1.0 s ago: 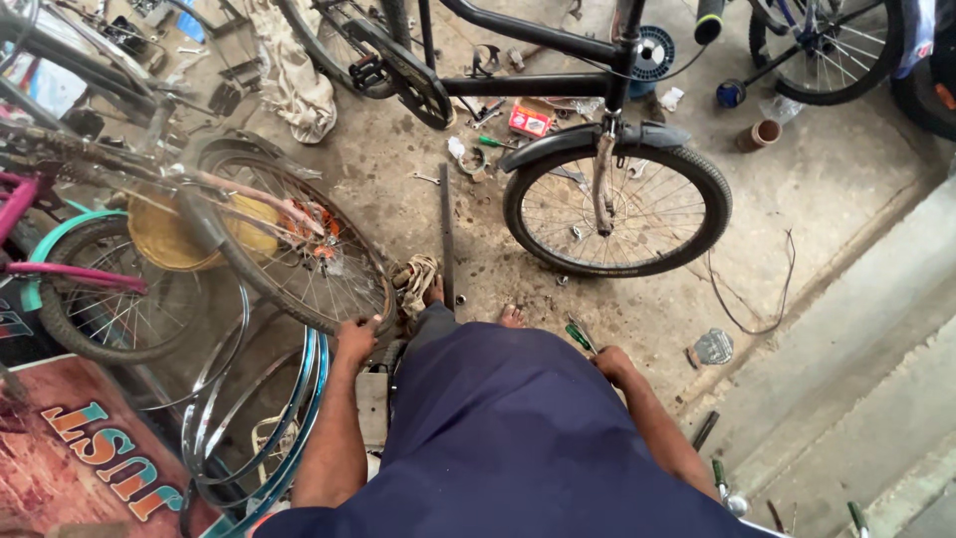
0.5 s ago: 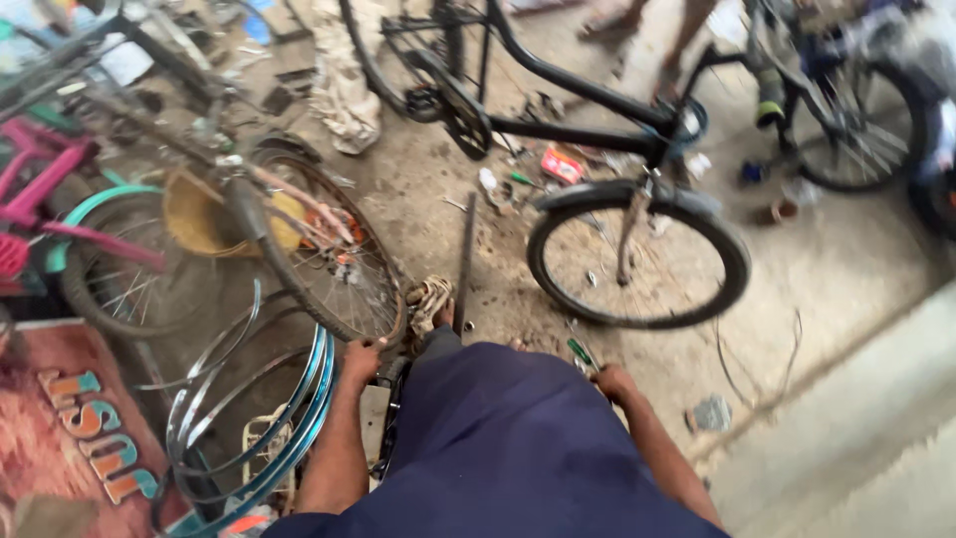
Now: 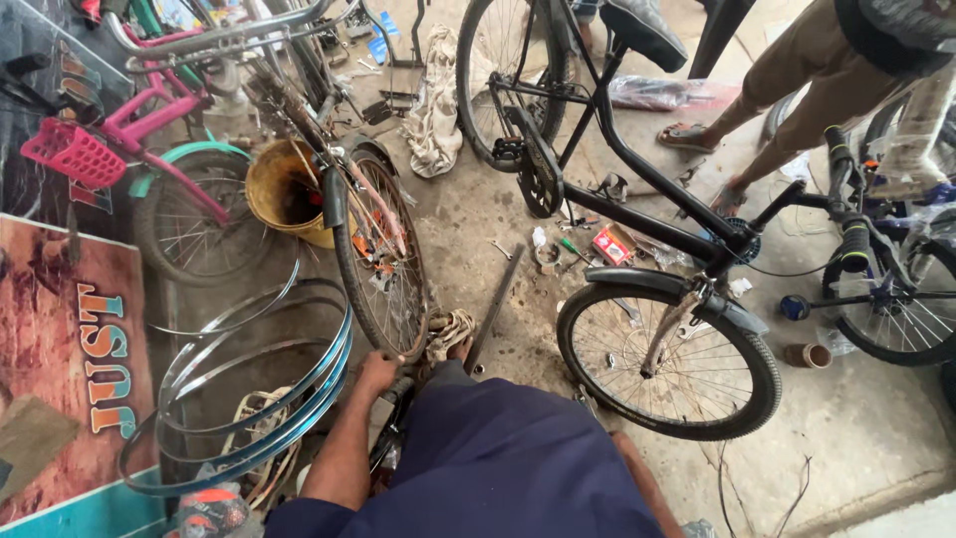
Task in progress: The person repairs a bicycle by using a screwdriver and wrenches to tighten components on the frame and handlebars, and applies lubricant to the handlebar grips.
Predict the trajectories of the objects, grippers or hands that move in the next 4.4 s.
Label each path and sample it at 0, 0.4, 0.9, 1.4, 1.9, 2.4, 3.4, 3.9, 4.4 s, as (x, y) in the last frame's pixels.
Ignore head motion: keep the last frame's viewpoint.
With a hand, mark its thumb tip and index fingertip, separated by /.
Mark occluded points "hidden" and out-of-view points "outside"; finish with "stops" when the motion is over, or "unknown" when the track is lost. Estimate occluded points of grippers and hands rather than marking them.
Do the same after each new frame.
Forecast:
green-handled screwdriver and metal wrench: hidden hidden hidden (568, 402) (567, 406) (567, 410) (581, 421) (591, 426) (588, 353)
left hand: (407, 354)/(395, 357) (401, 348)/(391, 351) (400, 349)/(392, 350) (396, 358)/(389, 363) (397, 358)/(389, 360) (401, 360)/(392, 360) (404, 377)/(397, 379) (389, 385)/(385, 388) (388, 389)/(383, 392)
right hand: (580, 428)/(588, 432) (574, 429)/(580, 436) (569, 429)/(574, 431) (569, 428)/(577, 432) (564, 433)/(573, 436) (567, 437)/(574, 442) (584, 442)/(592, 448) (592, 460)/(601, 464) (622, 409)/(633, 408)

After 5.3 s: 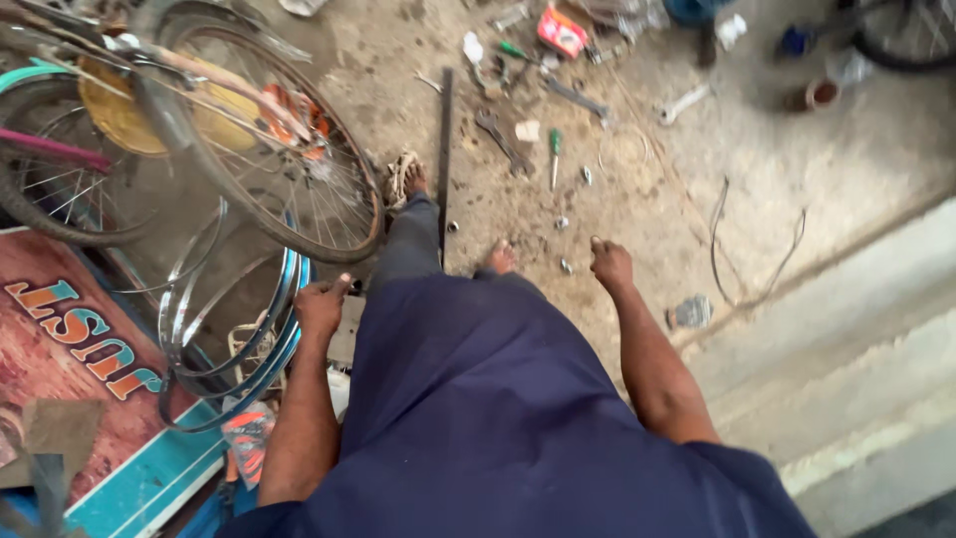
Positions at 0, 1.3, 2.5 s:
left hand: (348, 277)/(340, 294) outside outside
right hand: (591, 239)/(589, 245) outside outside

